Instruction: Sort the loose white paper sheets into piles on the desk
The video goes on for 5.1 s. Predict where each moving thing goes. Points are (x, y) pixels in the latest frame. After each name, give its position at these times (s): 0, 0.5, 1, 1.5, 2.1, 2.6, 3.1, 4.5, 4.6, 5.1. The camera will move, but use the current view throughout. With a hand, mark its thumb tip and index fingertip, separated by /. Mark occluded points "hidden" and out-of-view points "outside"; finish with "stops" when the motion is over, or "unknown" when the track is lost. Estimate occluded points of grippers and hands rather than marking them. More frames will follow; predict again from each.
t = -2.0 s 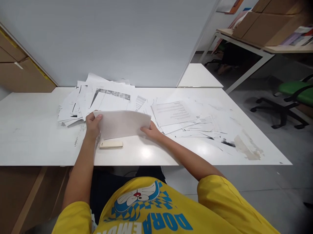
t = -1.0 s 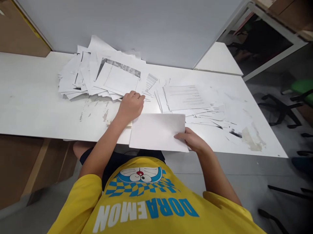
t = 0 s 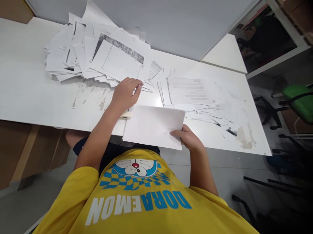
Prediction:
blank white paper set: (154, 127) (151, 125) (153, 118) (187, 90) stops
paper set with printed frame and dark band: (119, 60) (119, 60) (119, 60) (119, 60) (123, 69) (126, 75) (132, 71) (137, 87) (137, 86) (165, 100)
cream stapler: (124, 115) (114, 116) (113, 112) stops
left hand: (139, 87)/(143, 88) (135, 96)/(142, 99) (126, 74)/(129, 78) (107, 65)/(115, 64) (101, 69)/(101, 58) (106, 69)/(97, 50) (104, 71)/(105, 55) (117, 82)/(117, 70) (119, 82)/(117, 70) (120, 82)/(122, 73)
right hand: (170, 134)/(168, 131) (167, 129)/(165, 127) (172, 121)/(171, 121) (198, 92)/(208, 82) (135, 91)/(141, 80) (139, 90)/(148, 77) (139, 91)/(148, 77) (159, 93)/(156, 90) (158, 94)/(155, 92) (182, 102)/(182, 105)

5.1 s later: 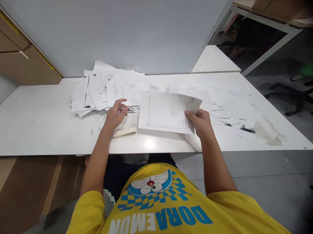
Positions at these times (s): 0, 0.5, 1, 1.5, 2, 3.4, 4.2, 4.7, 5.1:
paper set with printed frame and dark band: (167, 113) (158, 132) (151, 139) (152, 139) (151, 137) (187, 102) stops
paper set with faint print and handwriting: (125, 90) (125, 90) (125, 90) (125, 90) (125, 90) (125, 90) (140, 91) (135, 85) (142, 82)
cream stapler: (124, 133) (121, 133) (118, 134) (115, 134) (115, 135) (122, 135) stops
left hand: (126, 108)/(126, 100) (137, 115)/(139, 112) (135, 113)/(138, 112) (132, 119)/(138, 116) (134, 115)/(137, 112) (123, 107)/(120, 95) (120, 105)/(126, 102) (119, 84)/(110, 79) unknown
right hand: (183, 112)/(184, 115) (170, 128)/(172, 130) (164, 132)/(164, 133) (163, 132)/(162, 134) (164, 129)/(163, 131) (141, 111)/(141, 101) (149, 103)/(149, 95) (141, 107)/(142, 99) (142, 107)/(142, 99)

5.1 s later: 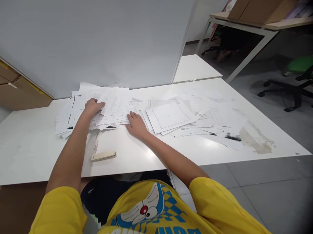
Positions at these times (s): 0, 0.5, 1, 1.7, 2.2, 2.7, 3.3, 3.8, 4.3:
paper set with faint print and handwriting: (115, 106) (113, 106) (110, 111) (104, 129) (105, 128) (132, 146) (131, 160) (126, 162) (143, 127)
cream stapler: (103, 156) (103, 156) (103, 156) (103, 156) (103, 156) hidden hidden hidden (113, 156)
right hand: (127, 124)/(127, 115) (127, 124)/(126, 116) (128, 125)/(122, 118) (128, 126)/(123, 122) (128, 125)/(125, 127) (152, 147)/(152, 148) (152, 158)/(148, 158) (148, 159)/(145, 159) (166, 126)/(166, 125)

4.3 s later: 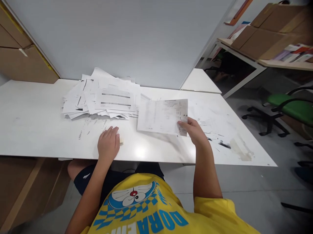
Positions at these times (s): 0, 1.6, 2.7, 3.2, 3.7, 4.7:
paper set with faint print and handwriting: (162, 116) (174, 112) stops
paper set with two dark stripes: (116, 99) (133, 101) (141, 127) (146, 125) (148, 130) (149, 131)
cream stapler: (119, 142) (118, 140) (107, 139) stops
left hand: (118, 134)/(119, 128) (117, 133)/(113, 124) (124, 120)/(117, 107) (128, 123)/(120, 109) unknown
right hand: (177, 122)/(175, 122) (147, 89)/(149, 87) (157, 129)/(156, 124) (165, 129)/(164, 122) (168, 133)/(167, 126) (168, 132)/(167, 127)

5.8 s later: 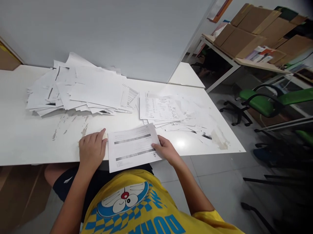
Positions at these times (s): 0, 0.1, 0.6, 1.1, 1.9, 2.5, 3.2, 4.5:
paper set with two dark stripes: (134, 147) (133, 145) (137, 139) (129, 142) (146, 121) (164, 107) stops
paper set with printed table: (97, 88) (97, 88) (97, 88) (97, 88) (97, 88) (97, 88) (110, 60) (140, 124)
cream stapler: (104, 136) (104, 135) (104, 136) (105, 135) (103, 140) (101, 145) (95, 143) (95, 143)
left hand: (105, 138)/(104, 129) (105, 138)/(105, 131) (106, 138)/(106, 133) (106, 138)/(106, 134) (105, 138)/(104, 133) (108, 139)/(105, 134) (108, 141)/(101, 129) (124, 128)/(118, 127)
right hand: (152, 144)/(149, 138) (151, 143)/(148, 138) (155, 138)/(152, 134) (147, 140)/(144, 137) (163, 123)/(160, 119) (120, 109)/(120, 97) (133, 88)/(128, 95) (157, 122)/(157, 118)

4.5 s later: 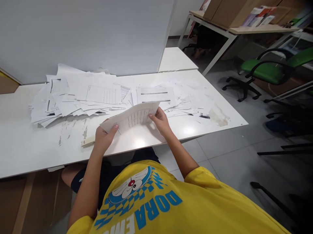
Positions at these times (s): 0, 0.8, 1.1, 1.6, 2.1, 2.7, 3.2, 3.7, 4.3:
paper set with printed table: (131, 118) (134, 137) (133, 136) (129, 138) (141, 113) (155, 98) stops
loose bunch of white printed sheets: (102, 94) (102, 94) (102, 94) (102, 94) (102, 94) (102, 94) (88, 85) (89, 79) (83, 89)
cream stapler: (91, 141) (102, 136) (101, 136) (103, 135) (100, 138) (95, 139) (96, 141) (97, 142) (86, 143)
left hand: (118, 124)/(114, 125) (102, 136)/(104, 135) (102, 136)/(104, 134) (104, 137)/(107, 130) (102, 139)/(105, 130) (99, 139)/(103, 131) (97, 140)/(102, 133) (98, 140)/(101, 133) (83, 118)/(61, 100)
right hand: (148, 113)/(149, 110) (150, 129)/(149, 126) (150, 128)/(149, 126) (145, 130)/(144, 128) (158, 111)/(158, 108) (103, 104)/(98, 92) (103, 92)/(100, 90) (101, 78)/(99, 80) (113, 83)/(111, 83)

